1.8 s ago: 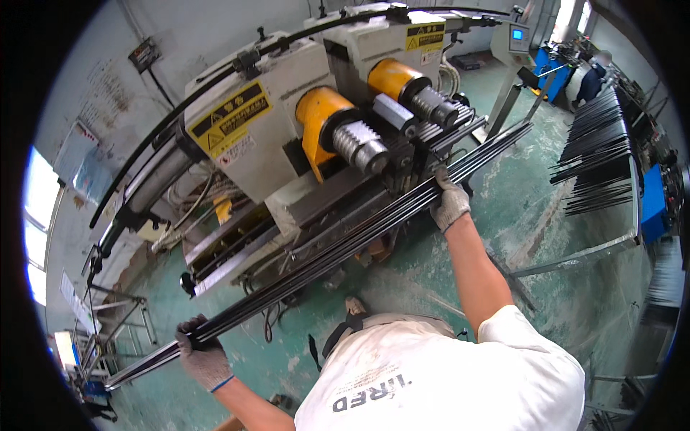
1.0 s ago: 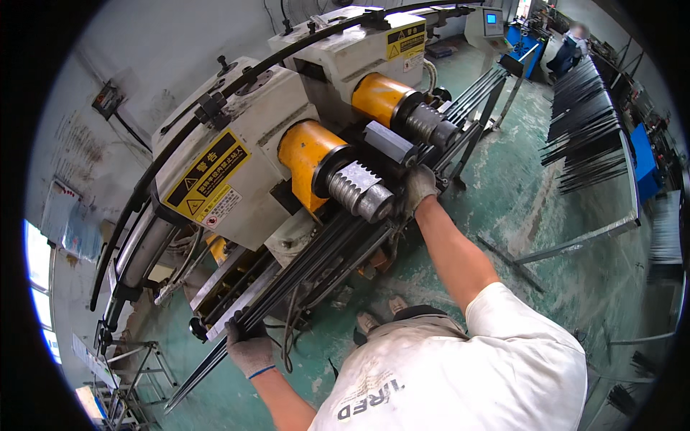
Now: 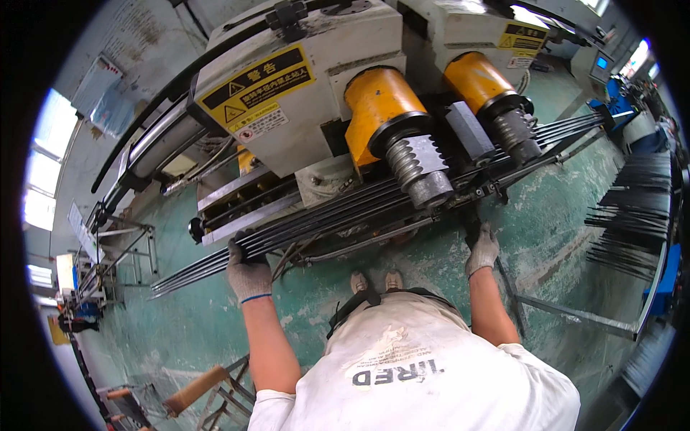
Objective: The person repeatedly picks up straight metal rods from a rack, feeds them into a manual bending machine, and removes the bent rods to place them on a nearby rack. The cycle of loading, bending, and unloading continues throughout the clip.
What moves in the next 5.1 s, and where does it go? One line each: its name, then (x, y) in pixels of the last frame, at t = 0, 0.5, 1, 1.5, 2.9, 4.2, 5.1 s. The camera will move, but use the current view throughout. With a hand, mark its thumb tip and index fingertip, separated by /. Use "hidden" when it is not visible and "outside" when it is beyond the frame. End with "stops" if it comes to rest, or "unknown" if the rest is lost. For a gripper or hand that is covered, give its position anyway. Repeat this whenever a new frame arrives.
bundle of black metal rods: (394, 199) (388, 194) (357, 203) (343, 211) (461, 204) (454, 167) (483, 170)
left hand: (228, 244)/(235, 234) (228, 249)/(235, 238) (157, 290)/(159, 282) (158, 289)/(156, 281) (259, 267)/(268, 255) (191, 243)/(180, 229) outside
right hand: (486, 220)/(479, 218) (441, 234)/(439, 232) (432, 272)/(431, 276) (421, 265)/(420, 268) (446, 241)/(450, 239) (490, 146)/(479, 143) (472, 134)/(476, 125)

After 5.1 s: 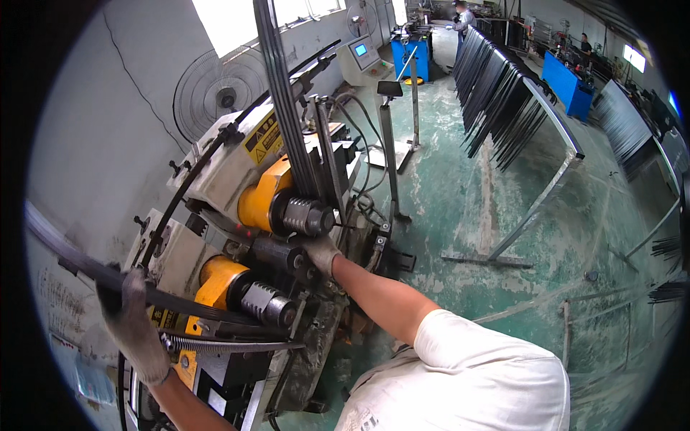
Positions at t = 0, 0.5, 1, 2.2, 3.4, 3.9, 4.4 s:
bundle of black metal rods: (302, 264) (298, 259) (293, 262) (300, 265) (297, 276) (363, 373) outside
left hand: (131, 275)/(119, 263) (142, 248)/(136, 242) (145, 250)/(135, 240) (145, 275)/(136, 258) (146, 272)/(144, 268) outside unknown
right hand: (294, 239)/(295, 228) (292, 240)/(292, 231) (294, 241)/(293, 230) (306, 248)/(303, 246) (306, 242)/(304, 239) (345, 295)/(341, 291) outside

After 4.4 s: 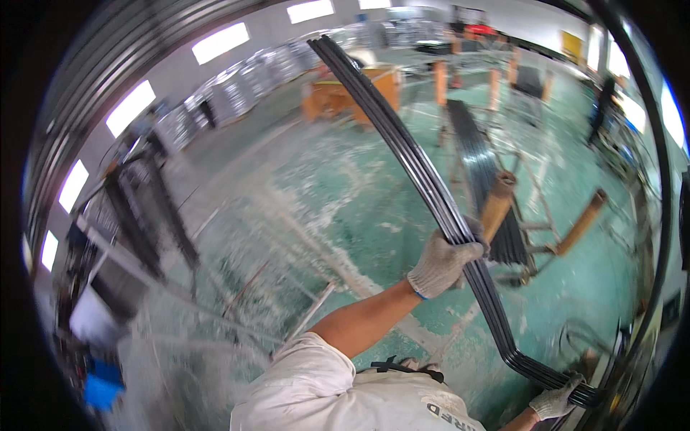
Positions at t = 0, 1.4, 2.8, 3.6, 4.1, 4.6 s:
bundle of black metal rods: hidden hidden (507, 190) (506, 226) (527, 266) (595, 371)
left hand: (478, 254)/(479, 234) (277, 212)/(285, 212) (502, 170)/(499, 172) (508, 248)/(507, 257) (530, 267)/(531, 272) (623, 337)/(621, 342)
right hand: (577, 374)/(581, 374) (345, 259)/(345, 256) (516, 258)/(514, 263) (511, 383)/(513, 394) (474, 429)/outside outside

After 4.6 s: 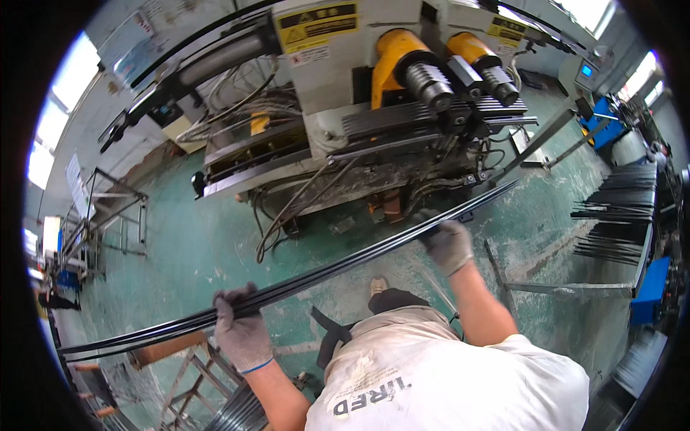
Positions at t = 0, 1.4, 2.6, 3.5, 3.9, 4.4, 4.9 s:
bundle of black metal rods: (270, 295) (421, 133) (403, 103) (288, 108) (285, 104) (287, 98) (365, 76)
left hand: (212, 304)/(216, 293) (244, 146)/(255, 140) (264, 147)/(274, 141) (155, 211)/(157, 206) (156, 208)/(158, 202) (153, 201)/(159, 194) (147, 220)/(156, 206)
right hand: (446, 223)/(438, 214) (474, 107)/(462, 104) (460, 168)/(460, 171) (409, 206)/(412, 202) (406, 198)/(408, 197) (404, 208)/(409, 208) (398, 218)/(403, 221)

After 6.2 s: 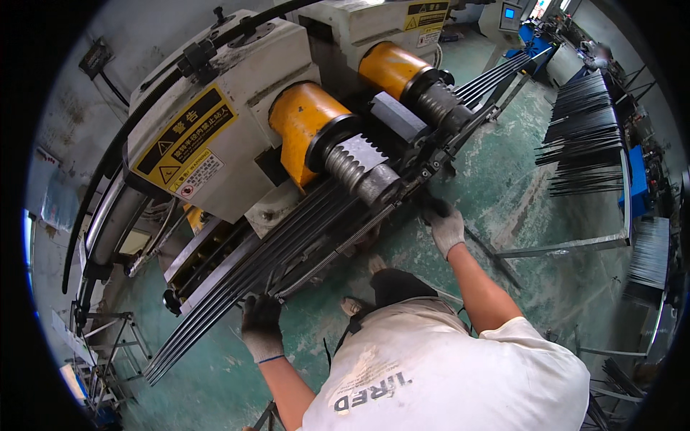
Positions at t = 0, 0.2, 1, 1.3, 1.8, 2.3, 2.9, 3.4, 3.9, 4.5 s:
bundle of black metal rods: (404, 165) (404, 165) (424, 149) (414, 153) (409, 154) (408, 153) (406, 153) (404, 152) (402, 160) (402, 153)
left hand: (262, 309)/(259, 294) (224, 319)/(230, 306) (71, 299)/(79, 259) (94, 119)/(94, 112) outside outside outside outside (186, 51)/(216, 17) (186, 27)/(186, 33)
right hand: (427, 209)/(427, 200) (423, 177)/(422, 167) (396, 133)/(393, 124) (400, 138)/(394, 123) (413, 121)/(406, 119) (412, 123)/(405, 120) (412, 139)/(403, 123) (403, 126)/(400, 122) (401, 149)/(395, 144) (405, 145)/(395, 144)

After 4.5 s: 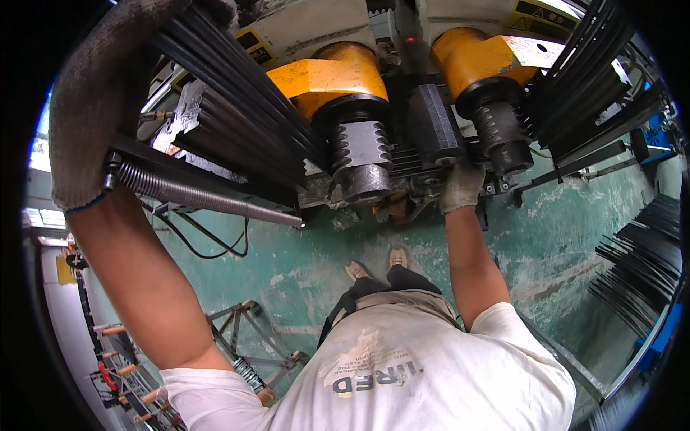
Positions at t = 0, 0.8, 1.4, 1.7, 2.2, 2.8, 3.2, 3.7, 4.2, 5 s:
bundle of black metal rods: (426, 159) (411, 273) outside outside hidden hidden hidden hidden hidden hidden
bundle of black metal rods: hidden hidden hidden hidden hidden hidden hidden hidden (211, 384) (226, 389)
left hand: (149, 25)/(173, 11) (135, 263)/(119, 255) outside outside unknown
right hand: (459, 151)/(449, 144) (476, 197)/(470, 184) (284, 348)/(282, 327) (228, 421)/(223, 410) unknown

